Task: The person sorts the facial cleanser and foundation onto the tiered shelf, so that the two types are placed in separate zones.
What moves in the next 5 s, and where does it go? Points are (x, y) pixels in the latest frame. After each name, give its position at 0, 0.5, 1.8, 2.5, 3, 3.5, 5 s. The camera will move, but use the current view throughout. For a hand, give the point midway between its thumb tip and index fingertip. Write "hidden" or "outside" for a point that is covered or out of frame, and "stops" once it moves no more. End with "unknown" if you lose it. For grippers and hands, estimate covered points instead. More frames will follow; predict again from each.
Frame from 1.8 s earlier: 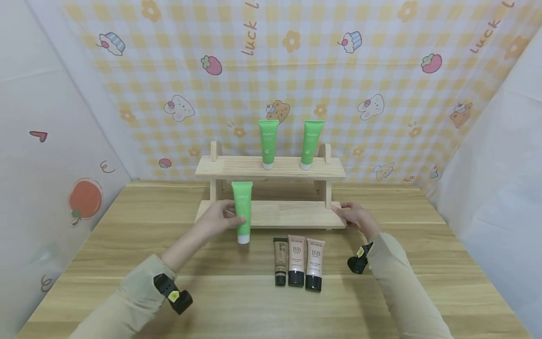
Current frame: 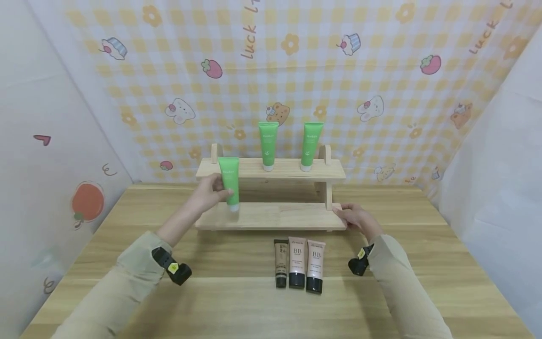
green facial cleanser tube: (230, 183) (227, 170) (220, 145) stops
left hand: (226, 185) (222, 173) (215, 147) (211, 158) (217, 182) (226, 208) (264, 246)

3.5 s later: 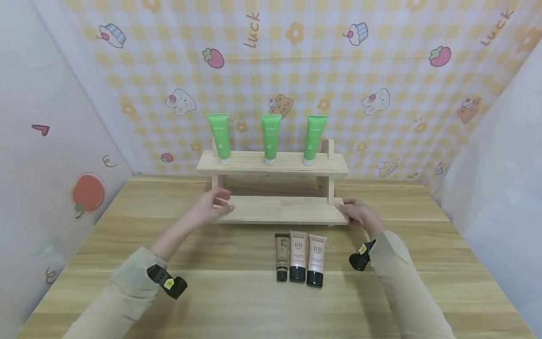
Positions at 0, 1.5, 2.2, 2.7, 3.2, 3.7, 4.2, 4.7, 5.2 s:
slim brown foundation tube: (282, 257) (282, 257) (282, 257) (285, 257) (282, 256) (282, 255) (286, 237) (290, 226) (300, 211)
left hand: (227, 201) (265, 240) (278, 242) (285, 256) (282, 253) (280, 244) (284, 233) (290, 222) (299, 208)

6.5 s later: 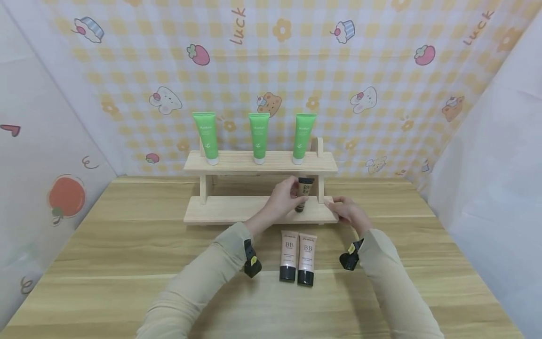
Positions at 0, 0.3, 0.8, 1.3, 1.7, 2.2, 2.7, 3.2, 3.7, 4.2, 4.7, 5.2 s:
pink BB cream tube with black cap: (289, 256) (289, 256) (289, 256) (289, 256) (289, 256) (289, 256) (289, 256) (290, 256) (290, 254) (292, 252) (283, 237) (274, 223)
left hand: (303, 192) (303, 196) (296, 200) (287, 212) (282, 226) (282, 242) (286, 251) (289, 260) (288, 260) (288, 255) (279, 238) (270, 223)

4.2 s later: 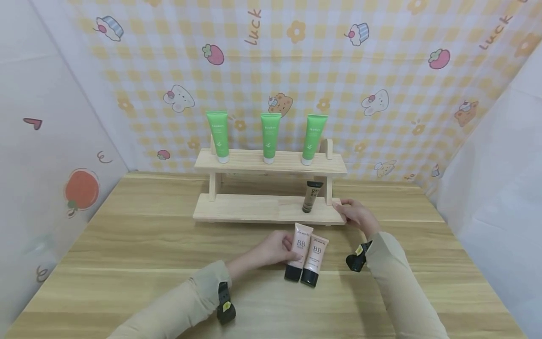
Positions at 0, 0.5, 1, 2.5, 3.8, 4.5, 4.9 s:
pink BB cream tube with black cap: (299, 251) (290, 237) (282, 222) (270, 192) stops
left hand: (295, 255) (286, 238) (278, 223) (266, 190) (261, 199) (269, 220) (282, 231)

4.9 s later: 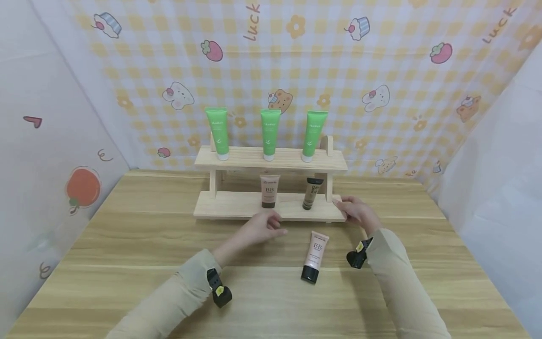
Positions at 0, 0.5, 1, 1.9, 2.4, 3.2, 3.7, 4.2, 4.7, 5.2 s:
pink BB cream tube with black cap: (315, 257) (315, 257) (315, 257) (315, 256) (318, 256) (318, 256) (303, 245) (289, 239) (271, 229) (255, 219)
left hand: (282, 227) (298, 241) (308, 247) (315, 268) (314, 269) (313, 265) (300, 252) (286, 244) (267, 235) (252, 225)

